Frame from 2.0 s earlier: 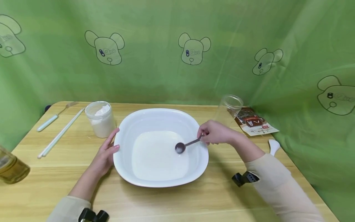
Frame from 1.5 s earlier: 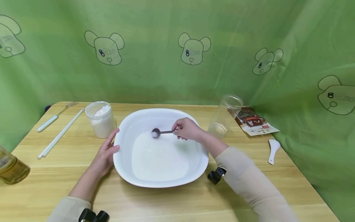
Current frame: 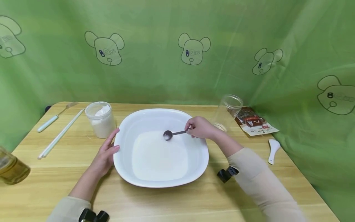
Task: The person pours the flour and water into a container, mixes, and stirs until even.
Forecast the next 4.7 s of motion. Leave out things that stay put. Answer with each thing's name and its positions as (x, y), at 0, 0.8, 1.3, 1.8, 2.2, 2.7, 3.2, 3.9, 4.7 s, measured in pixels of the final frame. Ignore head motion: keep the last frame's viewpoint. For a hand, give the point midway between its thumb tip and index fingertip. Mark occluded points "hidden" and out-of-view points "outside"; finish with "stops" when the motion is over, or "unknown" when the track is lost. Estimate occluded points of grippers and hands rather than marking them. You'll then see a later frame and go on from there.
dark brown long-handled spoon: (177, 133) (157, 159) (190, 151) (180, 132) (163, 137) (171, 161) (184, 142) (176, 158) (160, 143)
right hand: (195, 132) (179, 154) (208, 145) (196, 131) (182, 138) (193, 157) (201, 143) (197, 153) (181, 144)

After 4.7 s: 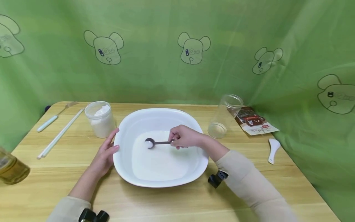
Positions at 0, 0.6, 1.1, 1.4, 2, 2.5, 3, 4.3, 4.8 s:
dark brown long-handled spoon: (160, 143) (180, 157) (180, 133) (161, 135) (165, 159) (186, 137) (159, 136) (189, 141) (165, 140)
right hand: (180, 144) (201, 151) (197, 133) (180, 136) (187, 152) (203, 137) (178, 138) (207, 139) (186, 139)

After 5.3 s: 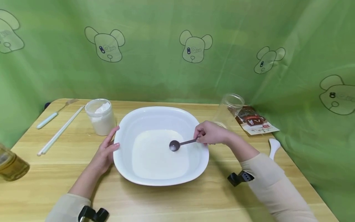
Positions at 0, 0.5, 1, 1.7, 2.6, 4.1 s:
dark brown long-handled spoon: (185, 143) (172, 139) (177, 152) (167, 133) (182, 135) (168, 131)
right hand: (204, 141) (191, 138) (198, 148) (186, 134) (199, 134) (185, 132)

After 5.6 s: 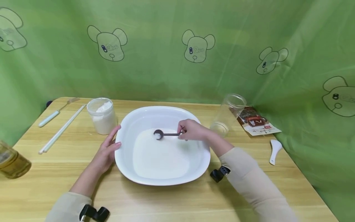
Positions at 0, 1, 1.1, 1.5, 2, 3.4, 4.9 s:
dark brown long-handled spoon: (169, 134) (187, 145) (187, 139) (165, 136) (158, 162) (164, 151) (155, 160)
right hand: (188, 136) (206, 143) (204, 139) (183, 137) (180, 158) (186, 148) (178, 156)

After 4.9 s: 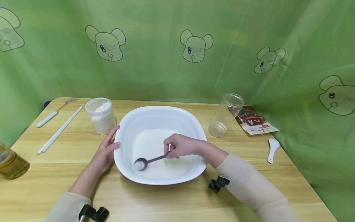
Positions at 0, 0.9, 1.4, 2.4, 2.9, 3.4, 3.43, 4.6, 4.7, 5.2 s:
dark brown long-handled spoon: (154, 159) (177, 144) (183, 155) (157, 148) (189, 150) (180, 134) (178, 134) (155, 142) (153, 147) (175, 162)
right hand: (177, 156) (196, 144) (204, 150) (179, 146) (209, 145) (197, 135) (196, 135) (174, 143) (174, 148) (196, 157)

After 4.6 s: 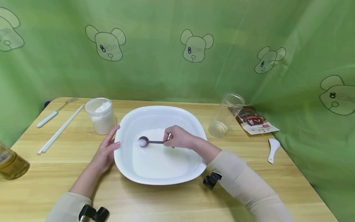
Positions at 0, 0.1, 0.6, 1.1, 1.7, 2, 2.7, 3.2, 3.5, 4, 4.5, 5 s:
dark brown long-handled spoon: (155, 142) (153, 147) (175, 162) (180, 139) (158, 147) (168, 161) (170, 133) (157, 153) (178, 161) (185, 136) (159, 137) (169, 162)
right hand: (174, 143) (174, 148) (197, 157) (199, 134) (179, 146) (190, 154) (189, 134) (180, 150) (200, 153) (203, 135) (179, 138) (192, 155)

